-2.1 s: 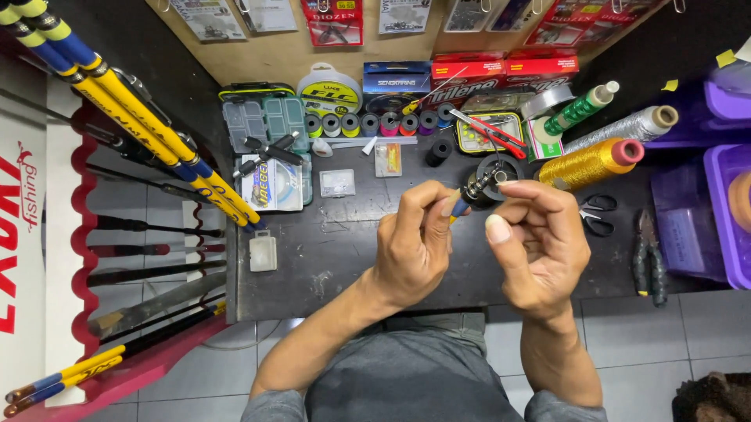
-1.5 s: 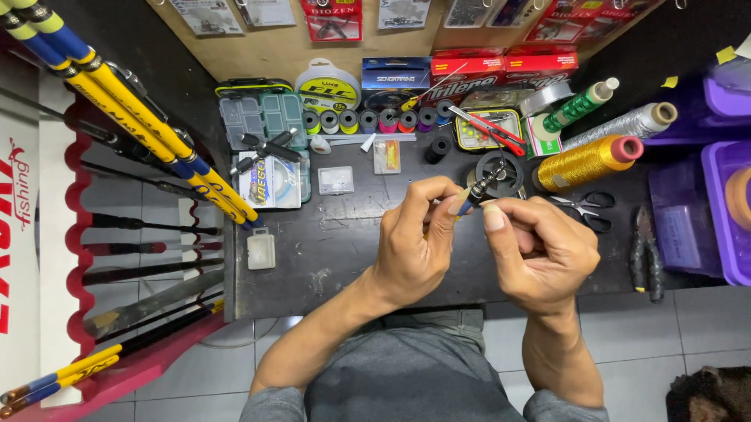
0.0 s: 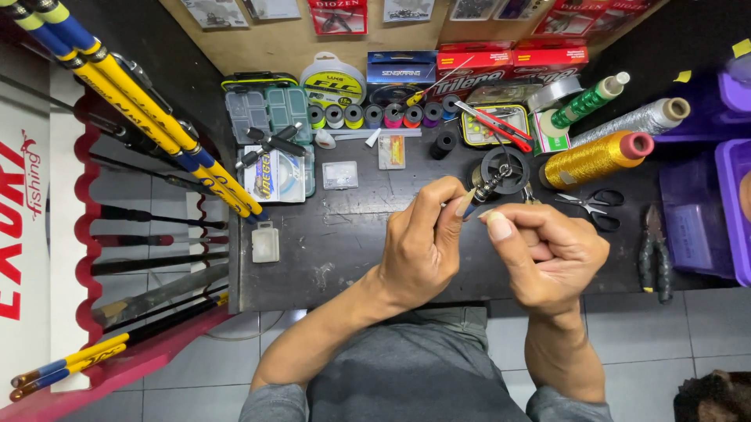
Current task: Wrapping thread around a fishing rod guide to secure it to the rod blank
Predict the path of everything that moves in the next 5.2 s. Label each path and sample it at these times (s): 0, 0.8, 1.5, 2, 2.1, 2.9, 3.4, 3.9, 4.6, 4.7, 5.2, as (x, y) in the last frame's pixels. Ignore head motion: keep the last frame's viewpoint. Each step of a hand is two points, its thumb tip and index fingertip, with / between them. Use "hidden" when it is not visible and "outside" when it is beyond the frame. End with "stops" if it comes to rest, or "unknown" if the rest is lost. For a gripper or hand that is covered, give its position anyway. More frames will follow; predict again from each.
yellow and blue telescopic fishing rod: (458, 216) (461, 220) (454, 218) (413, 253) (414, 253) (407, 291) (412, 288) stops
thin black wrapping thread: (479, 216) (478, 209) (471, 201) (469, 226) (475, 235) (477, 243) (481, 244) stops
left hand: (455, 200)/(465, 199) (457, 198)/(466, 199) (470, 221)/(472, 199) (437, 243)/(431, 217) (433, 252)/(426, 222) (423, 262)/(438, 236) (432, 263)/(439, 236) (429, 253)/(462, 238) (440, 262)/(442, 243) (440, 260)/(437, 258) (444, 266)/(438, 251)
right hand: (491, 218)/(488, 219) (483, 209)/(484, 206) (478, 198)/(480, 196) (490, 227)/(493, 232) (497, 234)/(499, 240) (496, 242)/(500, 246) (504, 243)/(507, 247) stops

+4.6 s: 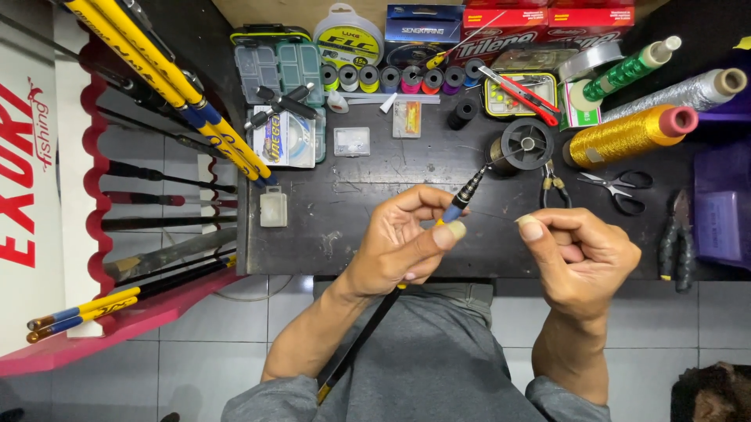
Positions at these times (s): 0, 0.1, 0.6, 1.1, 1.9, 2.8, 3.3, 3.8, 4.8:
left hand: (454, 232)/(457, 213) (454, 230)/(451, 227) (458, 236)/(453, 221) (455, 236)/(460, 215) (449, 220)/(467, 227) (462, 233)/(456, 233) (447, 223)/(474, 222) (450, 236)/(457, 215) (458, 241)/(460, 213)
right hand: (527, 218)/(529, 223) (526, 217)/(530, 222) (526, 217)/(528, 222) (527, 222)/(529, 226) (535, 220)/(537, 224) (533, 225)/(537, 227) (536, 225)/(539, 227) (547, 225)/(549, 227) (538, 226)/(542, 226)

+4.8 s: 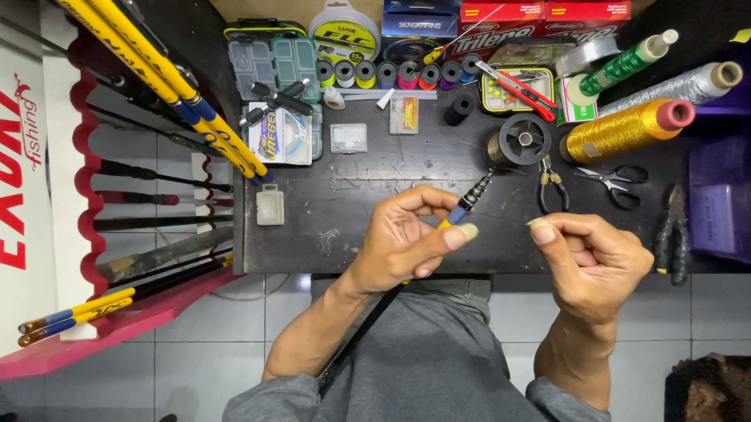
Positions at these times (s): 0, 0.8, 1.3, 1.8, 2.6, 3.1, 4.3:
yellow and blue telescopic fishing rod: (425, 254) (420, 255) (426, 254) (422, 261) (430, 252) (386, 258) (295, 256)
left hand: (458, 237)/(459, 209) (448, 213)/(469, 229) (445, 205)/(452, 254) (460, 232)/(445, 236) (475, 231)/(469, 246) (428, 208)/(440, 219) (311, 170)/(329, 192)
right hand: (537, 221)/(541, 221) (543, 219)/(544, 220) (533, 220)/(536, 222) (527, 221)/(530, 223) (517, 220)/(520, 222) (525, 235)/(520, 236) (634, 359)/(631, 358)

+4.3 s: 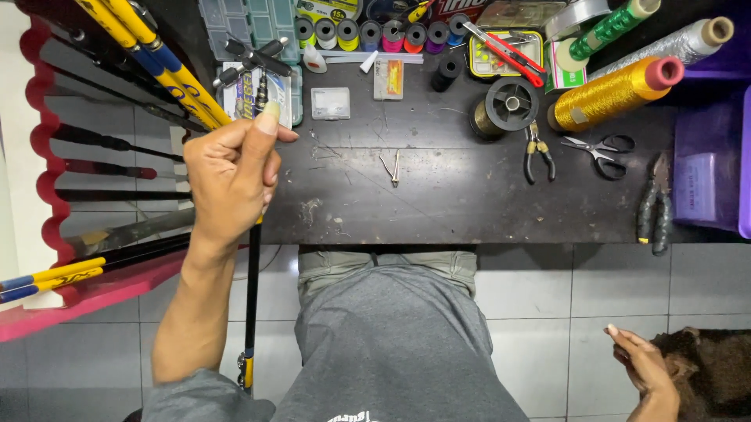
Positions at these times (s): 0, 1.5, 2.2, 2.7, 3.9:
yellow and blue telescopic fishing rod: (257, 211) (413, 155) (421, 145) (420, 144) (394, 156)
metal nail clipper: (392, 170) (497, 143) (474, 134) (466, 133) (476, 119)
left hand: (271, 117)/(294, 145) (433, 136)/(420, 133) (442, 129)/(422, 132) (435, 129)/(422, 125) (418, 132)/(406, 128)
right hand: (610, 329)/(607, 328) (506, 152)/(537, 126) (465, 167)/(519, 137) (462, 167)/(514, 139) (468, 133)/(490, 101)

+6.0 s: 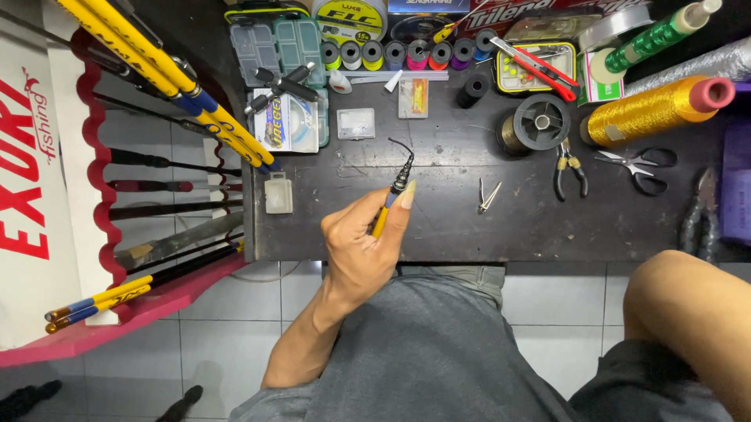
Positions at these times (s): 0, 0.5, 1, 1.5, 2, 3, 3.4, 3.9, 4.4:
yellow and blue telescopic fishing rod: (380, 222) (380, 220) (389, 222) (397, 219) (396, 234) (417, 236) (408, 238) (349, 240) (326, 246)
left hand: (402, 198)/(411, 206) (401, 197)/(410, 206) (415, 203)/(403, 229) (432, 202)/(437, 222) (433, 207)/(436, 221) (448, 211)/(431, 188) (436, 210)/(423, 193) (368, 216)/(356, 201) (343, 227)/(325, 212)

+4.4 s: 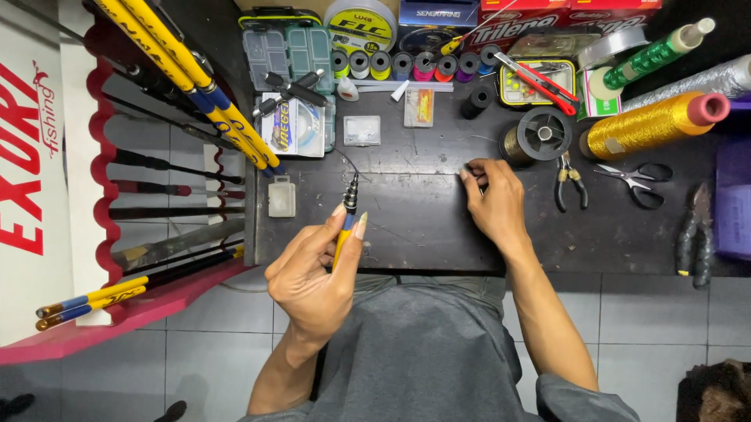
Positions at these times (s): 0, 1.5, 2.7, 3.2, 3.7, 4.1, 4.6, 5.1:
yellow and blue telescopic fishing rod: (341, 245) (357, 243) (380, 242) (377, 246) (377, 253) (378, 250) (397, 243) (406, 245)
left hand: (358, 227)/(342, 210) (373, 226)/(358, 208) (396, 230)/(381, 213) (390, 238)/(377, 221) (389, 246)/(376, 230) (390, 246)/(378, 229) (411, 239)/(400, 220) (420, 241)/(411, 222)
right hand: (465, 174)/(472, 164) (490, 195)/(490, 194) (587, 274)/(571, 272) (570, 240)/(590, 226) (488, 199)/(495, 194) (543, 254)/(539, 253) (594, 374)/(595, 377) (606, 352)/(607, 358)

